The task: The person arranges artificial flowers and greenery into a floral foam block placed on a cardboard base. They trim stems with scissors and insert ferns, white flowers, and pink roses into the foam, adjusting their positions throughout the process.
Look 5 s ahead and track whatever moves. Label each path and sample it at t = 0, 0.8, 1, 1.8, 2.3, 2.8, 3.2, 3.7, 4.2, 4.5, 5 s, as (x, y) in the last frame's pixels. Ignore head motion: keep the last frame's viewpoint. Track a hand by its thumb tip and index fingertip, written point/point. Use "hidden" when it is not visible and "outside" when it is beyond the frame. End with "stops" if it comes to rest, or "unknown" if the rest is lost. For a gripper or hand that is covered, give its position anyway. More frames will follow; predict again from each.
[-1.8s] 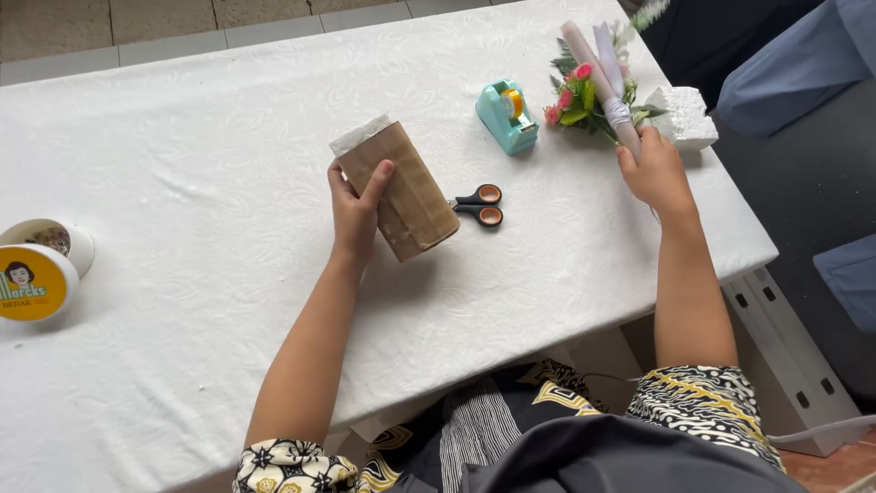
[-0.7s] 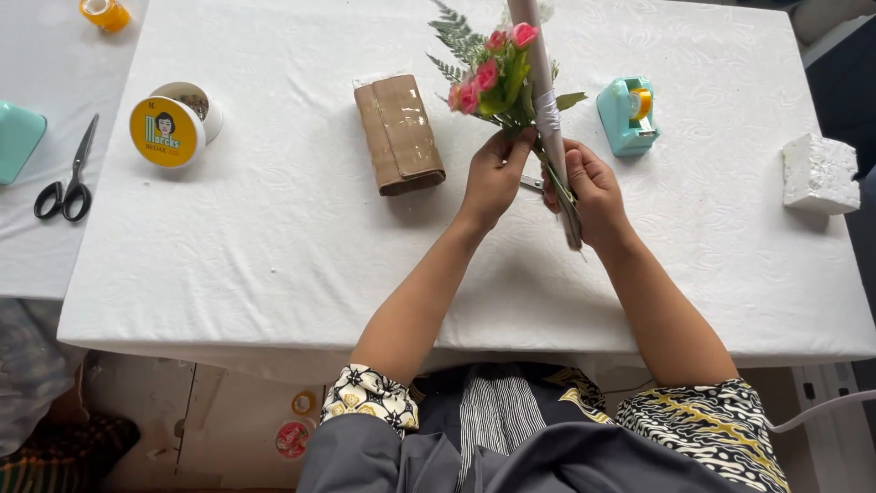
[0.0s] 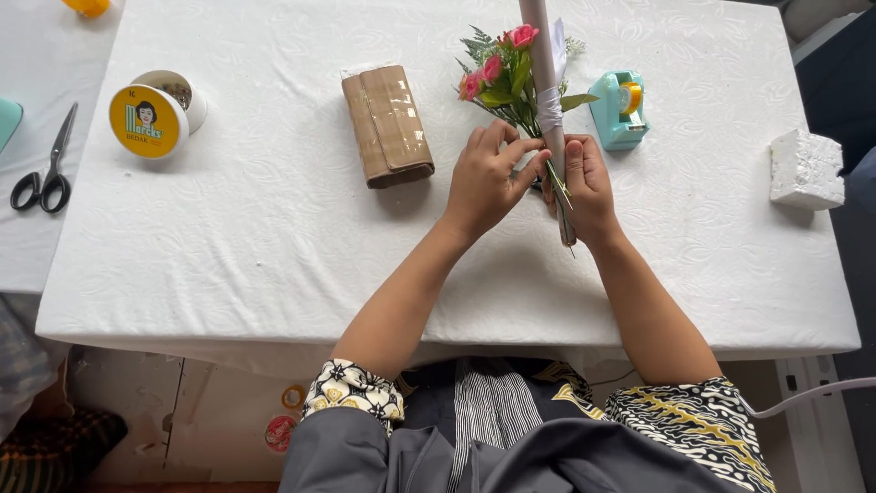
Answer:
bunch of artificial flowers: (515, 79) (498, 101) (504, 99) (505, 104) (509, 104) (517, 88) (521, 93) (575, 90) (503, 89) (467, 92) (467, 89)
wrapping paper roll with ribbon: (549, 110) (538, 128) (548, 125) (532, 132) (552, 130) (537, 139) (545, 154) (570, 135) (529, 133) (505, 134) (503, 134)
artificial fern sprig: (479, 49) hidden hidden hidden (455, 102) (492, 92) (485, 90) (538, 93) hidden hidden hidden
left hand: (543, 155)/(539, 145) (521, 163)/(533, 159) (532, 158)/(536, 155) (524, 157)/(508, 134) (525, 170)/(518, 166) (510, 162)/(518, 124) (503, 158)/(512, 152) (505, 151)/(530, 136) (512, 151)/(523, 138) (514, 131)/(514, 144) (512, 129)/(512, 146)
right hand: (576, 142)/(553, 145) (562, 146)/(544, 159) (572, 145)/(555, 152) (553, 155)/(545, 160) (566, 153)/(558, 156) (540, 166)/(532, 161) (564, 160)/(549, 137) (591, 158)/(576, 127) (517, 184)/(564, 127) (554, 164)/(516, 138) (565, 154)/(578, 139)

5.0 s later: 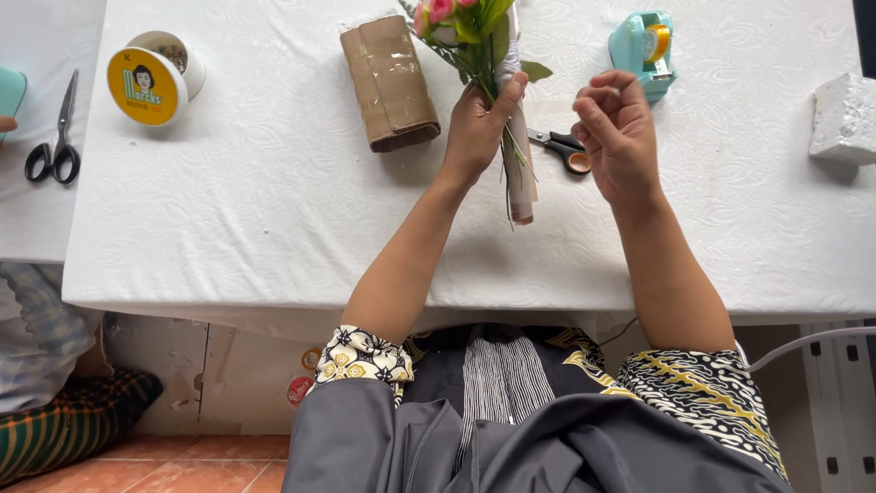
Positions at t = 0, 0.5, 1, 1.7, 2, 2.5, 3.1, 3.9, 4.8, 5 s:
bunch of artificial flowers: (474, 33) (473, 34) (429, 46) (463, 33) (463, 33) (496, 25) (557, 13) (567, 46) (489, 48) (477, 69)
wrapping paper roll with ribbon: (512, 82) (513, 80) (493, 69) (519, 70) (527, 72) (744, 56) (683, 119) stops
artificial fern sprig: hidden (424, 58) (352, 50) (394, 44) (393, 38) (458, 45) (515, 9) outside outside outside
left hand: (523, 77)/(524, 97) (526, 83)/(515, 100) (495, 74)/(508, 111) (525, 89)/(524, 128) (533, 92)/(530, 127) (534, 95)/(538, 90) (539, 92)/(551, 66) (540, 99)/(537, 62) (484, 78)/(479, 59) (400, 44)/(416, 36)
right hand: (582, 104)/(597, 86) (606, 111)/(625, 100) (721, 71)/(756, 60) (657, 2)/outside outside (736, 19)/(743, 19) (541, 134)/(553, 109) (557, 129)/(566, 145) (526, 148)/(540, 170) (521, 166)/(543, 184)

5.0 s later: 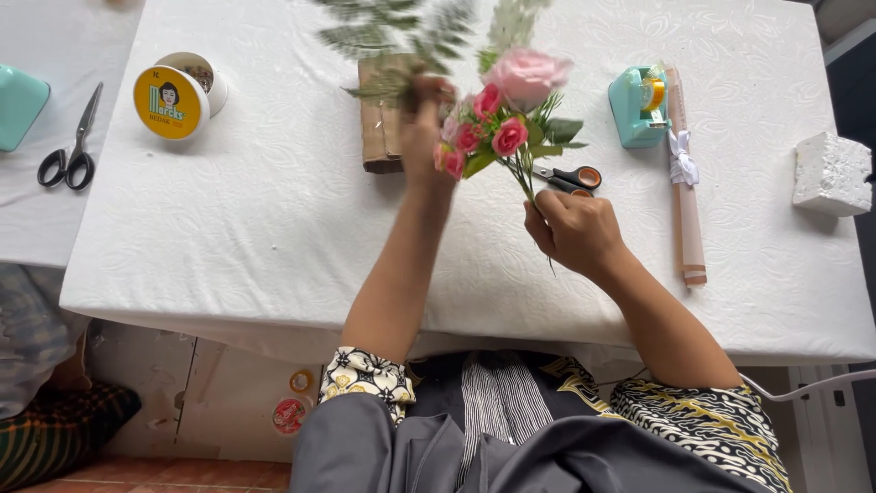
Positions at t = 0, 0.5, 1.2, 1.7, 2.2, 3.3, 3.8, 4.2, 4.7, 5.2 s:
cardboard-wrapped foam block: (385, 116) (385, 116) (395, 105) (452, 141) (549, 177) (545, 179) stops
bunch of artificial flowers: (506, 115) (583, 91) (560, 89) stops
artificial fern sprig: (397, 34) (425, 29) (589, 52) outside outside (647, 7) outside outside outside outside
left hand: (425, 84)/(439, 78) (448, 78)/(455, 73) (430, 98)/(353, 73) (469, 156)/(444, 135) (545, 201)/(551, 129) (553, 199)/(553, 130) stops
right hand: (532, 202)/(552, 220) (577, 158)/(597, 161) (579, 165)/(567, 154) (612, 82)/(612, 75) (692, 21)/(701, 35) (591, 86)/(607, 99) (606, 72)/(627, 90) (602, 70)/(623, 88) (598, 72)/(620, 93) (610, 77)/(635, 95)

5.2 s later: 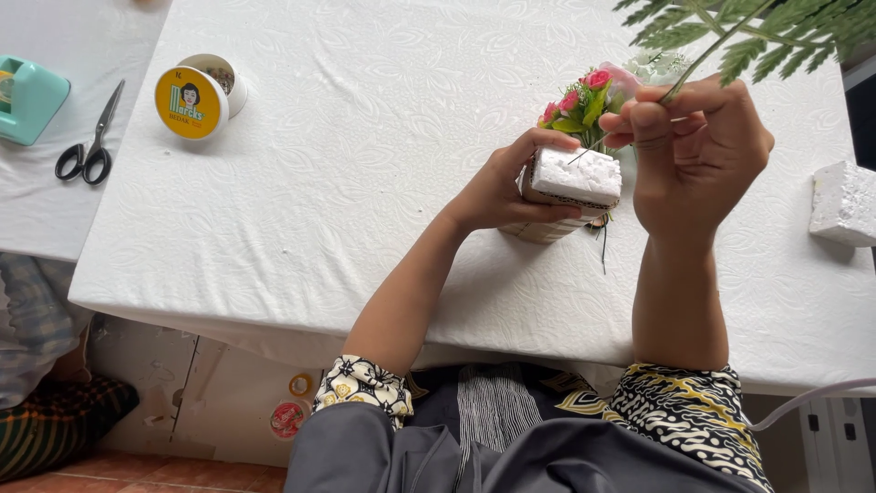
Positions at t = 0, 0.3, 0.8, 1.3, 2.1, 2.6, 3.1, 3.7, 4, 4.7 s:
cardboard-wrapped foam block: (561, 196) (558, 196) (555, 196) (559, 196) (564, 196) (563, 197) (567, 198) (550, 180) (508, 164) (552, 170)
artificial fern sprig: (746, 25) (675, 25) (613, 39) (609, 56) (603, 54) (602, 56) (602, 56) (544, 8) (388, 17) (463, 35)
black and orange scissors: (598, 222) (598, 222) (598, 222) (598, 222) (598, 222) (598, 222) (598, 222) (616, 235) (631, 227) (580, 211)
left hand: (572, 214)/(572, 148) (572, 214)/(570, 147) (572, 214)/(569, 148) (569, 212)/(565, 146) (573, 211)/(572, 146) (574, 213)/(578, 136) (579, 158)/(581, 113) (554, 58)/(565, 49) (421, 41)/(427, 43) (531, 103)/(526, 85)
right hand: (641, 98)/(665, 118) (609, 99)/(631, 109) (586, 103)/(605, 123) (572, 119)/(596, 133) (609, 132)/(592, 119) (612, 122)/(599, 114) (623, 216)/(632, 206) (625, 253)/(622, 235) (651, 261)/(625, 237) (569, 270)/(571, 228)

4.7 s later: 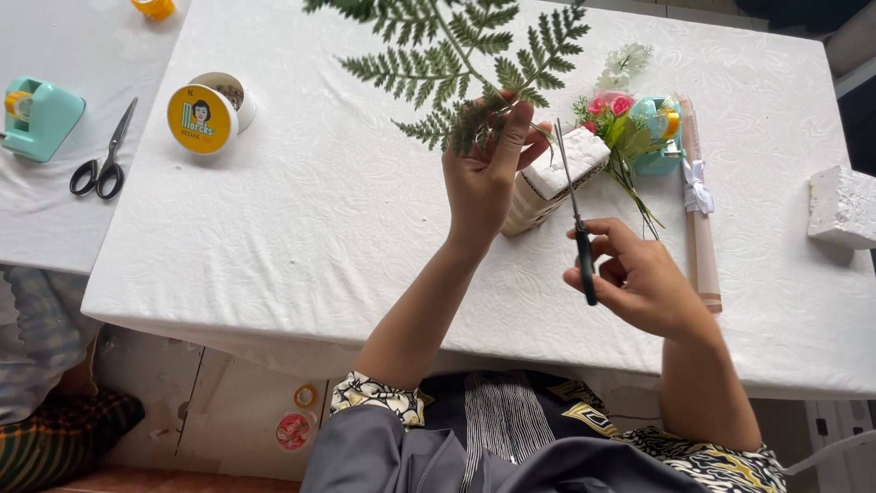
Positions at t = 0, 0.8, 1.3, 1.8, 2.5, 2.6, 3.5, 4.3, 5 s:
cardboard-wrapped foam block: (550, 182) (548, 182) (553, 185) (556, 186) (508, 236) (513, 235) (529, 151) stops
artificial fern sprig: (463, 58) (434, 72) (445, 77) (451, 75) (482, 59) (491, 57) (506, 17) (543, 30) (530, 32)
black and orange scissors: (578, 222) (537, 203) (551, 201) (557, 206) (613, 253) (602, 255) stops
left hand: (529, 120)/(524, 102) (530, 135)/(524, 129) (542, 140)/(534, 137) (542, 142)/(535, 135) (501, 118)/(507, 99) (509, 121)/(517, 101) (527, 61)/(522, 56) (524, 70)/(527, 63) (524, 93)/(523, 90)
right hand: (569, 279)/(570, 238) (529, 249)/(557, 209) (540, 243)/(561, 206) (535, 246)/(551, 208) (619, 293)/(629, 274) (619, 264)/(606, 244) (516, 173)/(544, 114) stops

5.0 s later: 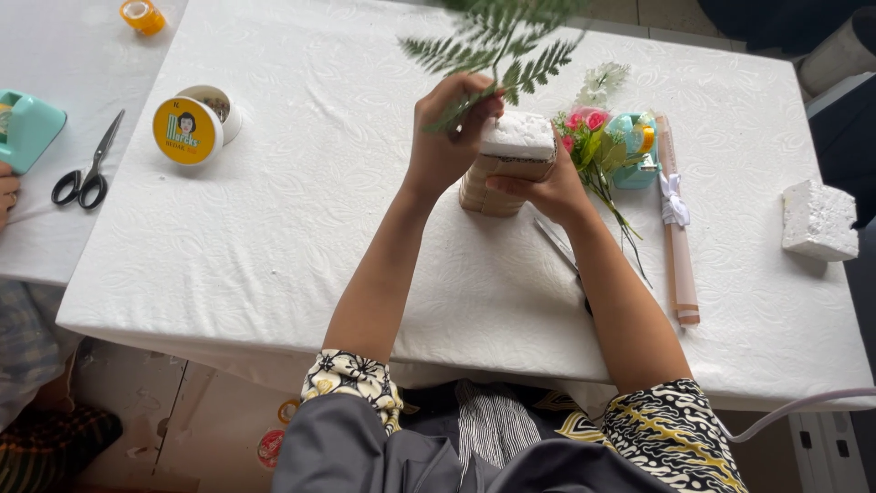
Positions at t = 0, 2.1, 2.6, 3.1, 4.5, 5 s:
right hand: (493, 184)/(520, 128) (482, 160)/(509, 105) (472, 127)/(479, 111) (488, 112)/(490, 109) (488, 115)/(490, 112) (496, 126)/(505, 116)

